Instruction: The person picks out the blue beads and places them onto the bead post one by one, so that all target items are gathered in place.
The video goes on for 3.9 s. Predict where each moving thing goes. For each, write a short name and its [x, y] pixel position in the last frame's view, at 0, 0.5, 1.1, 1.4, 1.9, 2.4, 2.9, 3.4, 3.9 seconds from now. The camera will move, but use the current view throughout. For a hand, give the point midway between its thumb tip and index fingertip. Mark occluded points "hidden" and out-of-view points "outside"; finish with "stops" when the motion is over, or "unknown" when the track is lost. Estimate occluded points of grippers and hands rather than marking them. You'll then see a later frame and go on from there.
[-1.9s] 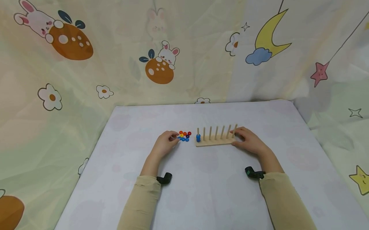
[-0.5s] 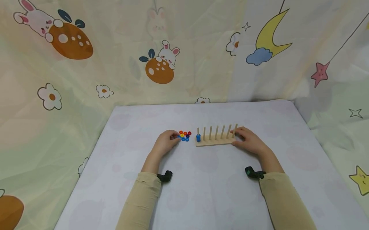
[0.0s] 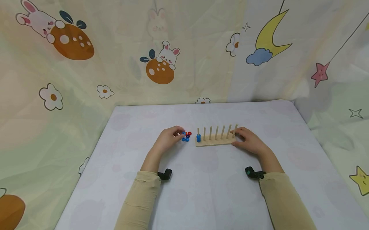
blue bead: [184, 133] [191, 127] [198, 126] [199, 128] [199, 132] stops
left hand: [186, 134] [193, 129] [200, 128] [200, 129] [200, 132] [199, 135] [190, 137] [183, 139] [184, 139]

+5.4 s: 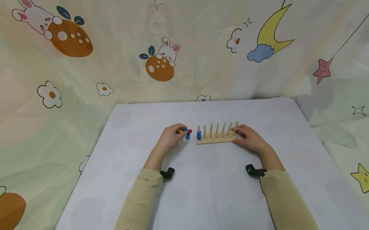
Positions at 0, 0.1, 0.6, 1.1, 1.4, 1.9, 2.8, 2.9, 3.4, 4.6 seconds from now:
blue bead: [186, 130] [187, 129] [193, 124] [198, 124] [198, 126] [199, 130] stops
left hand: [188, 131] [189, 131] [195, 126] [200, 125] [201, 127] [201, 131] [192, 139] stops

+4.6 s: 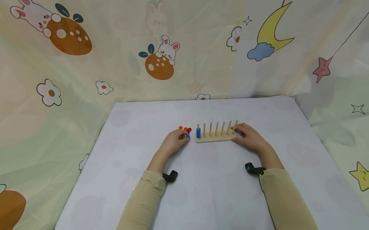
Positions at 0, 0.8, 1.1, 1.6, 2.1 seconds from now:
blue bead: [188, 136] [191, 127] [194, 124] [198, 124] [199, 127]
left hand: [190, 138] [193, 128] [196, 125] [199, 124] [200, 127]

